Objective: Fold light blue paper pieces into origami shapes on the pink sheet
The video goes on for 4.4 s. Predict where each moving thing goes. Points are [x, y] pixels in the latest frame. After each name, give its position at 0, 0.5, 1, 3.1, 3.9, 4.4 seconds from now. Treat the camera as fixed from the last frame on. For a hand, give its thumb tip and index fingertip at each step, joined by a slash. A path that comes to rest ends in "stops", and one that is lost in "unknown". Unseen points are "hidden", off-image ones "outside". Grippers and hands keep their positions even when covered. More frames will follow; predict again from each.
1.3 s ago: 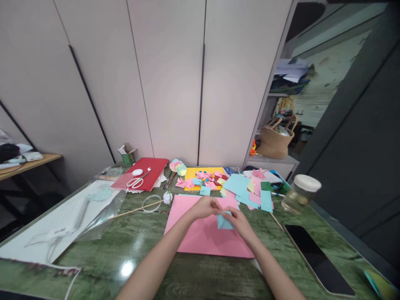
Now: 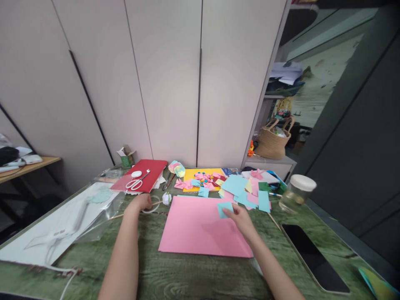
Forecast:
paper flower on a wooden stick: [145, 207] [140, 189] [140, 193] [114, 204] stops
second light blue paper square: hidden hidden hidden hidden [219, 219] [204, 192]
left hand: [150, 208]/[152, 205] [147, 183]/[147, 184] [149, 184]/[150, 185] [146, 178]/[141, 173] [218, 214]/[218, 213] [200, 194]/[200, 189]

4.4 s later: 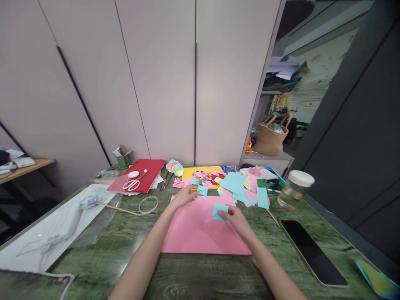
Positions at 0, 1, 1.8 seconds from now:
light blue paper square: [220, 212] [215, 203] [215, 203]
left hand: [198, 193]/[198, 189] [218, 210]/[218, 205] [142, 170]/[139, 167]

